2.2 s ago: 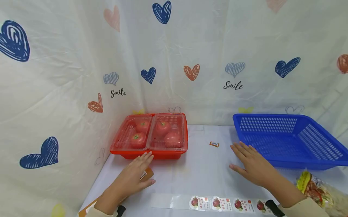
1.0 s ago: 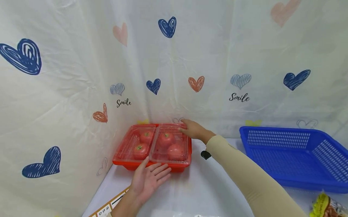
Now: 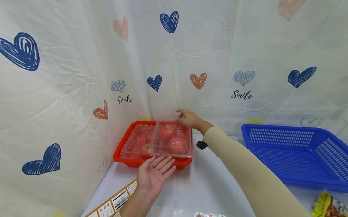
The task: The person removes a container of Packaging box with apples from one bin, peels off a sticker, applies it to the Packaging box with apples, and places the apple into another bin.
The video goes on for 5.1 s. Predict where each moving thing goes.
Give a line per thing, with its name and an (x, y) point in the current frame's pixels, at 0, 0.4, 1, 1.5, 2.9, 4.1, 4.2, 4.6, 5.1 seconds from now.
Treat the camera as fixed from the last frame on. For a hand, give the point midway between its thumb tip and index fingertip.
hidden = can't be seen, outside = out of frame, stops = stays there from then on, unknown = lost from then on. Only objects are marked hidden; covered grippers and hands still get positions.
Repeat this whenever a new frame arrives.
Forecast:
clear plastic box of two apples: (172, 139) (173, 138) (186, 141) (193, 142) (217, 162) (224, 187) (225, 188) (226, 191) (225, 187)
left hand: (163, 154) (164, 153) (173, 158) (178, 157) (191, 158) (198, 179) (198, 180) (200, 184) (200, 181)
right hand: (180, 115) (184, 114) (206, 117) (218, 120) (246, 154) (263, 188) (262, 190) (264, 193) (261, 190)

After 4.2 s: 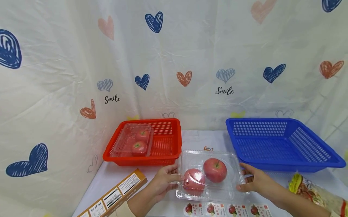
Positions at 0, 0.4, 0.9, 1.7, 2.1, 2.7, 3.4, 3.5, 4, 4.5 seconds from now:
clear plastic box of two apples: (211, 176) (212, 178) (212, 176) (210, 166) stops
left hand: (187, 171) (189, 175) (189, 173) (189, 163) (189, 162) (179, 175) (187, 211) (188, 212) (188, 212) (193, 214)
right hand: (244, 175) (246, 178) (243, 175) (240, 167) (239, 166) (250, 176) (244, 208) (245, 210) (242, 216) outside

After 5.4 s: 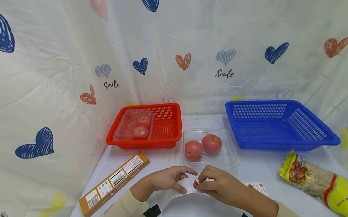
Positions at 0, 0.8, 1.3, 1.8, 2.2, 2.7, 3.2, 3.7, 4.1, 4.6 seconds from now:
apple label sticker: (197, 185) (196, 176) hidden hidden hidden (213, 181) (211, 168) (207, 150) (208, 145) (208, 144)
left hand: (197, 185) (197, 177) (194, 180) (190, 179) (189, 179) (185, 184) (183, 179) (188, 157) stops
right hand: (203, 191) (197, 189) (201, 188) (207, 185) (212, 183) (218, 175) (218, 161) (212, 144) (212, 137) (211, 137)

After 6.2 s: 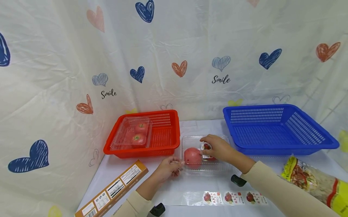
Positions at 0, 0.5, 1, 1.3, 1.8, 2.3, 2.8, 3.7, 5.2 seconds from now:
clear plastic box of two apples: (207, 154) (207, 154) (207, 154) (207, 154) (207, 154) (207, 154) (208, 156) (209, 165) (207, 168)
apple label sticker: (207, 151) (207, 151) (207, 151) (207, 151) (207, 152) (207, 152) (207, 151) (213, 161) (209, 160)
left hand: (187, 163) (187, 163) (187, 163) (187, 163) (188, 164) (187, 164) (188, 165) (187, 164) (187, 175)
right hand: (204, 148) (205, 143) (209, 143) (212, 147) (212, 151) (212, 152) (213, 145) (222, 155) (233, 177)

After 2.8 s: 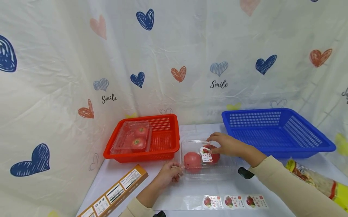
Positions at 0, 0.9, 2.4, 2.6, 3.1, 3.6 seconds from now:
clear plastic box of two apples: (207, 159) (209, 168) (206, 171) (207, 171) (214, 168) (232, 149)
apple label sticker: (206, 154) (212, 164) (209, 163) (208, 162) (211, 160) (230, 139)
left hand: (187, 168) (186, 168) (186, 178) (189, 183) (198, 190) (208, 175)
right hand: (212, 148) (221, 158) (232, 180) (232, 177) (235, 169) (253, 147)

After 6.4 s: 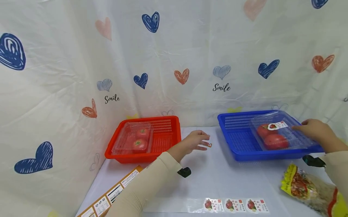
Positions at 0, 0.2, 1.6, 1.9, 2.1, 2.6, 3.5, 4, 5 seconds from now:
clear plastic box of two apples: (134, 138) (134, 138) (136, 138) (137, 138) (137, 138) (138, 138) (148, 134) (157, 134) (176, 147)
left hand: (214, 138) (198, 131) (139, 120) (139, 123) (139, 124) (140, 126) (137, 112) (141, 117) (153, 141)

